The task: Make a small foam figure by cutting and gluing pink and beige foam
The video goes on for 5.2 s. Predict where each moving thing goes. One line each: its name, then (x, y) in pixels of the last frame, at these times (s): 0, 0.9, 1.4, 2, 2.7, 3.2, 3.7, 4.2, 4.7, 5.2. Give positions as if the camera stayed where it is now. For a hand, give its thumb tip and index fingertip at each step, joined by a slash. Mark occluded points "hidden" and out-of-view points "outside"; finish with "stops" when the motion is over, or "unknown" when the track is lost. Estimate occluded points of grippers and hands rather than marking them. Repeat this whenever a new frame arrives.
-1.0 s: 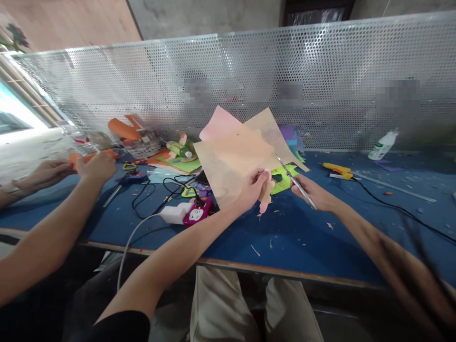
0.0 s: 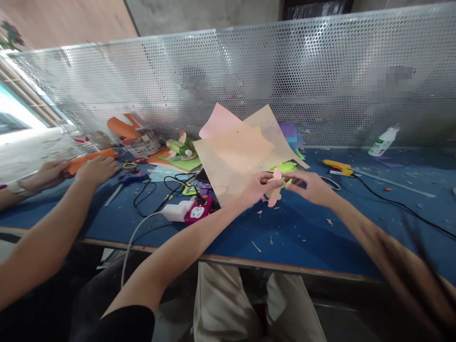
beige foam figure with pink wings: (275, 187) (281, 180) (279, 174) (263, 178) (265, 176) (267, 175) (262, 179) (263, 180) (264, 164) (269, 162)
left hand: (281, 183)/(278, 180) (280, 179)/(279, 182) (279, 177)/(278, 180) (274, 173)/(265, 183) (272, 171)/(262, 184) (270, 173)/(263, 185) (269, 173)/(264, 182) (269, 174)/(264, 183) (262, 165)/(260, 171) (266, 166)/(264, 170)
right hand: (287, 187)/(281, 178) (293, 176)/(287, 178) (283, 186)/(283, 189) (294, 174)/(290, 169) (286, 181)/(290, 183) (294, 172)/(295, 166) (319, 167)/(317, 168) (292, 183)/(283, 173) (305, 218)/(305, 226) (299, 191)/(293, 192)

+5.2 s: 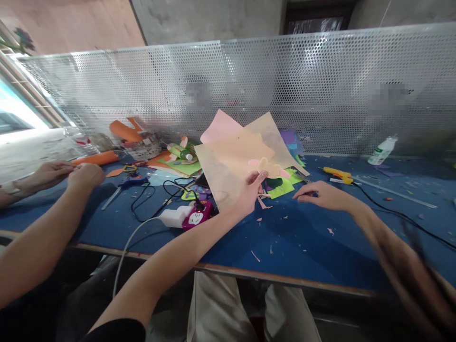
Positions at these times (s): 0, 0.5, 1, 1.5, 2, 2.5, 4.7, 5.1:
beige foam figure with pink wings: (269, 169) (274, 173) (280, 181) (283, 189) (285, 194) (287, 197) (295, 226) (295, 226)
left hand: (267, 173)/(265, 177) (272, 177)/(271, 181) (280, 183)/(275, 181) (281, 190)/(277, 192) (279, 194)/(273, 202) (279, 194)/(272, 204) (282, 196)/(284, 198) (277, 169)/(269, 168)
right hand: (299, 199)/(293, 200) (294, 188)/(289, 176) (291, 187)/(292, 187) (297, 190)/(299, 191) (297, 195)/(299, 195) (299, 197)/(301, 199) (321, 177)/(286, 189) unknown

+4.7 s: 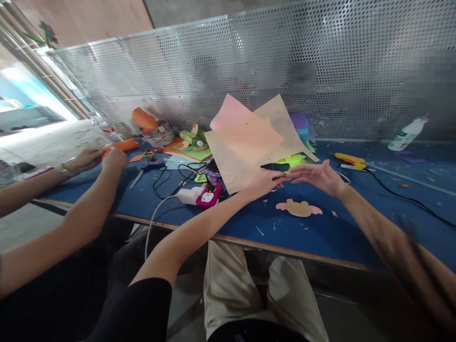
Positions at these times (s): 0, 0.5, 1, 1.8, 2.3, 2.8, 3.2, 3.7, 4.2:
large beige foam sheet: (252, 144) (251, 142) (251, 143) (251, 137) (257, 153) (254, 156) (254, 157) (254, 157) hidden
white marker with blue cap: (347, 166) (347, 166) (347, 166) (347, 166) (349, 160) (351, 154) (325, 164) (330, 169) (334, 168)
left hand: (287, 179)/(289, 181) (283, 153)/(276, 152) (269, 162)/(273, 154) (261, 154)/(267, 149) (264, 172)/(275, 173) (258, 180)/(262, 182) (280, 187)/(281, 181) (272, 176)/(276, 175) unknown

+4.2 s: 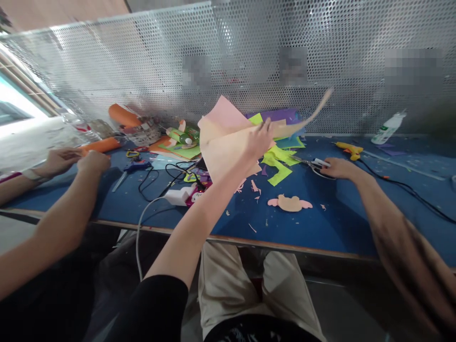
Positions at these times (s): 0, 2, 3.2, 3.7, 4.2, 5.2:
large beige foam sheet: hidden (240, 155) (240, 155) (239, 156) (240, 156) (220, 166)
white marker with blue cap: (322, 163) (325, 142) (301, 166) (301, 132) (297, 113) hidden
purple foam sheet: (281, 116) (281, 116) (281, 116) (281, 116) (280, 116) (252, 135)
lime green foam sheet: (278, 159) (278, 159) (278, 159) (278, 159) (278, 159) (288, 147)
blue foam sheet: hidden (290, 131) (290, 131) (290, 131) (289, 133) (289, 155)
thin purple foam strip: hidden (303, 140) (276, 162) (250, 164) (250, 164) hidden
right hand: (319, 171)/(324, 171) (316, 152)/(308, 148) (295, 167)/(292, 170) (303, 136)/(306, 131) (292, 123)/(299, 118) (273, 173)/(269, 169)

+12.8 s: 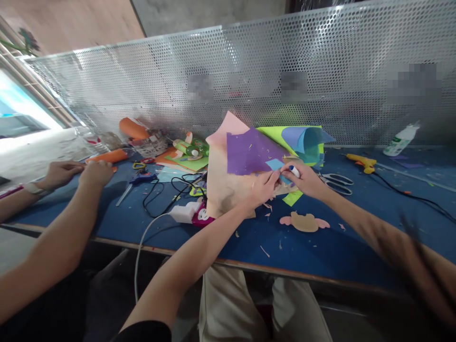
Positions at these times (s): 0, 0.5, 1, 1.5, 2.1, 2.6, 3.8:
white marker with blue cap: (294, 171) (310, 156) (301, 165) (298, 172) (295, 180) (294, 178) (291, 182)
small light blue foam scrap: (279, 168) (258, 154) (289, 170) (288, 173) (282, 172) (279, 165) (283, 171)
left hand: (278, 171)/(280, 184) (268, 164)/(268, 177) (285, 182)/(282, 192) (280, 184)/(277, 193) (279, 167)/(288, 176) (278, 173)/(285, 172) (282, 185)/(288, 176)
right hand: (283, 172)/(281, 174) (300, 158)/(297, 155) (284, 175)/(287, 173) unknown

